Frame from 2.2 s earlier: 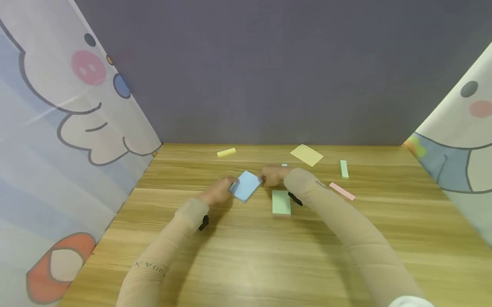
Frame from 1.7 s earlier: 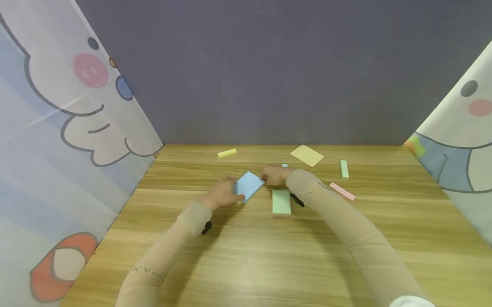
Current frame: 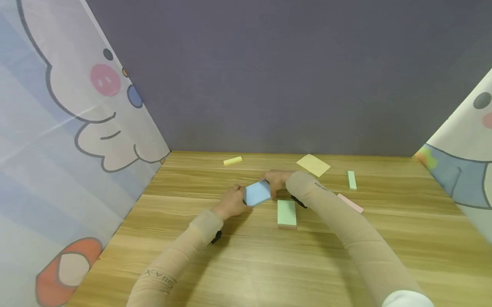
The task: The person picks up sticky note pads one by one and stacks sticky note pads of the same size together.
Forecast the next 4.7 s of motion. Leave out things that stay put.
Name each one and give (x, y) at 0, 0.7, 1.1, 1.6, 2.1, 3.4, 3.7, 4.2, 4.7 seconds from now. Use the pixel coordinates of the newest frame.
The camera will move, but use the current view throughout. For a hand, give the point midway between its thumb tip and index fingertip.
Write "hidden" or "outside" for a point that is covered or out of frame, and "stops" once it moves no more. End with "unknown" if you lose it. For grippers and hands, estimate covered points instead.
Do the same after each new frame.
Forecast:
left hand: (248, 202) (250, 199) (252, 193) stops
right hand: (265, 193) (268, 194) (271, 192) (271, 192) (272, 192) (288, 168) (305, 159) (313, 166) (316, 171)

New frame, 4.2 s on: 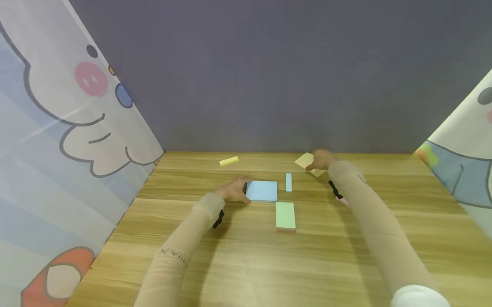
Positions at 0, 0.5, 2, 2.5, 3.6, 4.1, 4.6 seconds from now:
large yellow sticky note pad: (309, 163) (307, 162) (304, 163) (305, 161) (304, 158) (298, 155) (299, 154)

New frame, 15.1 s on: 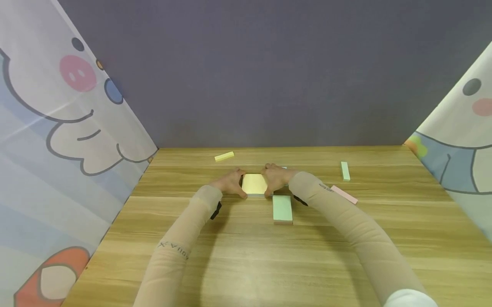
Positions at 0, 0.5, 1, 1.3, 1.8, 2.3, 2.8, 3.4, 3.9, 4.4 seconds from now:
large yellow sticky note pad: (254, 184) (278, 189) stops
left hand: (246, 186) (247, 181) (262, 181) (270, 184) (280, 177) (283, 180) (287, 182) (288, 182) stops
right hand: (262, 186) (269, 173) (302, 172) (308, 180) (294, 178) (286, 180) (285, 180) (286, 181) (288, 183) (289, 184)

